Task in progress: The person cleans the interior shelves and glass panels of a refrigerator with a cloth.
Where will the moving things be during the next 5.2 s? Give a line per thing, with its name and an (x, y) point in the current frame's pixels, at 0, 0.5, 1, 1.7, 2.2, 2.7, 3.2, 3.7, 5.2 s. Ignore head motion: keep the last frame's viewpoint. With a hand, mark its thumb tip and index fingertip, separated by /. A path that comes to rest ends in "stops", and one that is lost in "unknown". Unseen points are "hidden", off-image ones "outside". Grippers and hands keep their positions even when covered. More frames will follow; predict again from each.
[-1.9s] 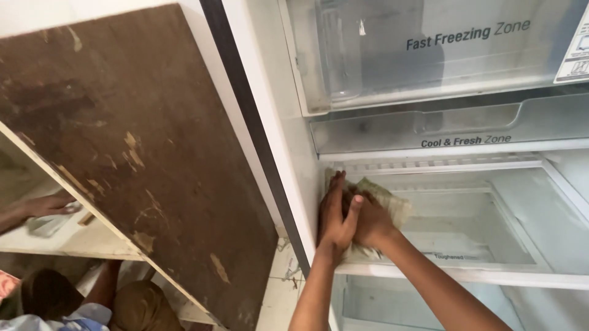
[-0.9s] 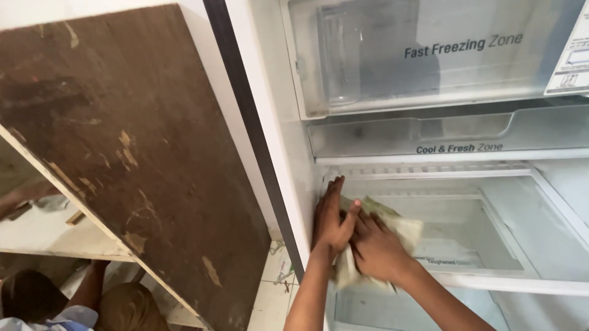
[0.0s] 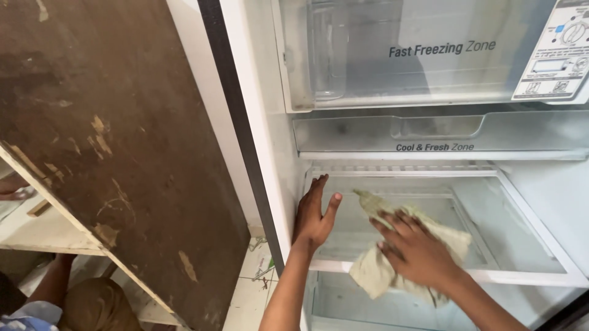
pale green checked cloth: (410, 248) (433, 257) (489, 233) (429, 242) (376, 237) (376, 211) (310, 245) (326, 246) (432, 226)
left hand: (340, 193)/(325, 174) (337, 204)/(324, 187) (336, 204)/(324, 186) (339, 201)/(327, 183) (342, 201)/(331, 187) (394, 206)/(362, 188) (326, 240)/(306, 214) (349, 236)/(331, 211) (463, 220)/(443, 193)
right hand: (382, 248)/(373, 217) (406, 253)/(396, 221) (461, 227)/(464, 199) (407, 233)/(422, 209) (362, 219)/(384, 198) (468, 215)/(473, 201) (465, 209)/(483, 189) (463, 222)/(478, 197) (477, 219)/(481, 199)

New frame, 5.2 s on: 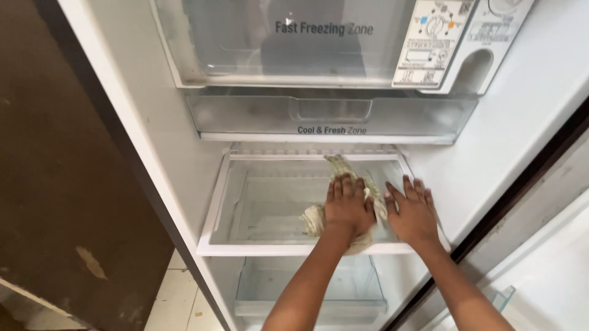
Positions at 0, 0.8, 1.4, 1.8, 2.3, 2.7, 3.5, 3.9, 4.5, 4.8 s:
pale green checked cloth: (348, 208) (375, 219) (382, 216) (276, 231) (241, 199) (340, 230) (367, 221) (238, 220) (237, 228) (246, 212)
left hand: (371, 201)/(358, 178) (405, 218)/(396, 192) (407, 222)/(408, 200) (300, 222)/(297, 199) (256, 191)/(249, 175) (362, 219)/(350, 195) (392, 216)/(387, 190) (257, 206)/(250, 188) (253, 211)/(237, 194) (261, 199)/(247, 180)
right hand: (385, 199)/(389, 182) (414, 176)/(408, 176) (419, 177)/(415, 170) (389, 195)/(407, 179) (384, 198)/(403, 179) (388, 202)/(407, 184) (395, 189)/(395, 182) (381, 203)/(389, 186) stops

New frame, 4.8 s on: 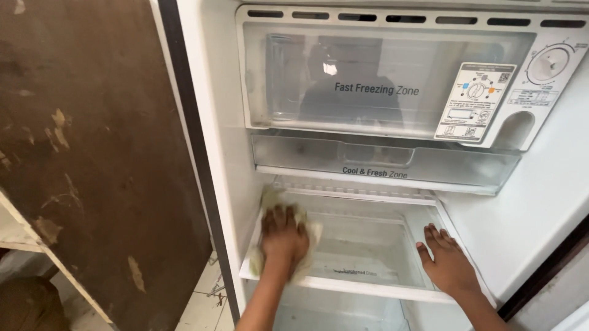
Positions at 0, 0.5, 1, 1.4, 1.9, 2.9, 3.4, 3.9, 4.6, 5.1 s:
pale green checked cloth: (285, 235) (306, 257) (336, 245) (357, 235) (361, 247) (360, 245) (360, 246) (360, 246) (382, 252) (253, 264)
left hand: (301, 225)/(289, 205) (331, 244)/(317, 222) (361, 240)/(349, 219) (382, 229)/(369, 207) (387, 246)/(376, 223) (385, 244)/(368, 221) (385, 243)/(369, 221) (385, 243)/(368, 221) (407, 255)/(408, 233) (279, 246)/(267, 226)

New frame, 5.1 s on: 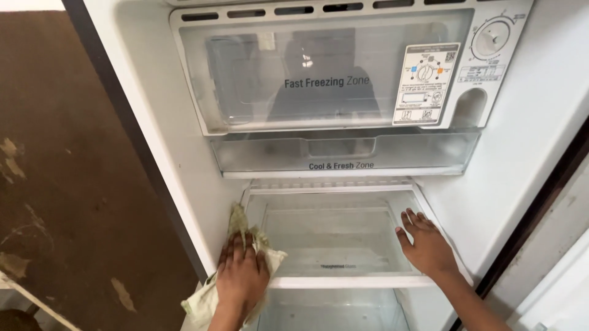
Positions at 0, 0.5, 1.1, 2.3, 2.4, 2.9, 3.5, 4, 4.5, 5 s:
pale green checked cloth: (237, 272) (314, 262) (362, 244) (409, 240) (412, 255) (402, 251) (411, 260) (386, 263) (370, 255) (367, 241)
left hand: (261, 251)/(248, 232) (337, 253)/(320, 228) (279, 228)/(277, 220) (279, 226)/(265, 206) (280, 226)/(263, 207) stops
right hand: (399, 230)/(404, 215) (398, 230)/(402, 215) (336, 236)/(349, 217) (384, 239)/(392, 216) (385, 251)/(393, 226) (375, 246)/(389, 221) (378, 254)/(391, 227) (353, 261)/(367, 231) (339, 254)/(361, 224) (339, 238)/(363, 214)

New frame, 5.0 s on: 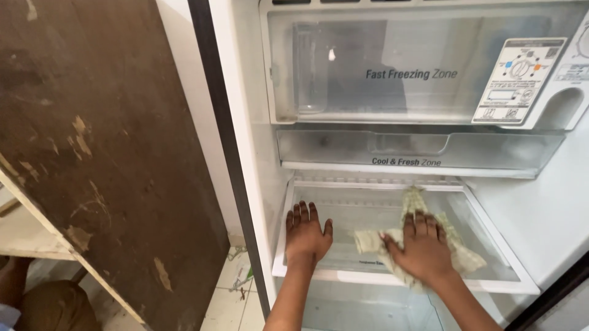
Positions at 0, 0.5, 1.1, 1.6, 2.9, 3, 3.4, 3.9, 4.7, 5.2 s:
pale green checked cloth: (419, 243) (413, 236) (392, 253) (377, 239) (332, 263) (331, 277) (341, 223) (372, 228) (430, 262) (470, 248)
left hand: (328, 220)/(310, 203) (329, 220)/(310, 203) (324, 221)/(310, 205) (332, 225)/(311, 203) (317, 209)/(300, 186) (320, 210)/(303, 185) (320, 214)/(307, 198) (333, 215)/(308, 202) stops
right hand: (388, 237)/(413, 214) (379, 222)/(409, 202) (359, 239)/(388, 213) (348, 226)/(367, 204) (303, 261)/(300, 232) (304, 274)/(301, 247) (319, 222)/(316, 196) (344, 221)/(354, 203) (402, 249)/(413, 221) (439, 232)/(457, 214)

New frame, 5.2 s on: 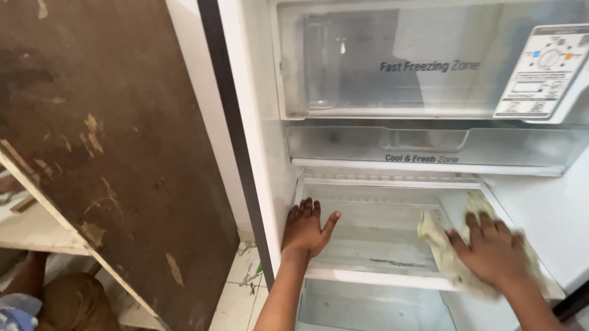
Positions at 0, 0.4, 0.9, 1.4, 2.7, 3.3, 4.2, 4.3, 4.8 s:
pale green checked cloth: (484, 250) (477, 228) (450, 239) (411, 276) (349, 265) (326, 225) (319, 253) (312, 222) (334, 252)
left hand: (337, 213)/(315, 200) (336, 215)/(314, 201) (336, 215)/(313, 201) (323, 218)/(317, 201) (345, 259)/(339, 237) (346, 215)/(317, 212) (345, 246)/(340, 219) (338, 215)/(333, 197) (355, 248)/(358, 224)
right hand: (451, 234)/(470, 215) (439, 216)/(460, 196) (410, 231)/(432, 203) (388, 260)/(389, 231) (392, 243)/(389, 213) (475, 232)/(482, 214) (471, 231)/(478, 212) (471, 231)/(478, 213) (468, 233)/(473, 214)

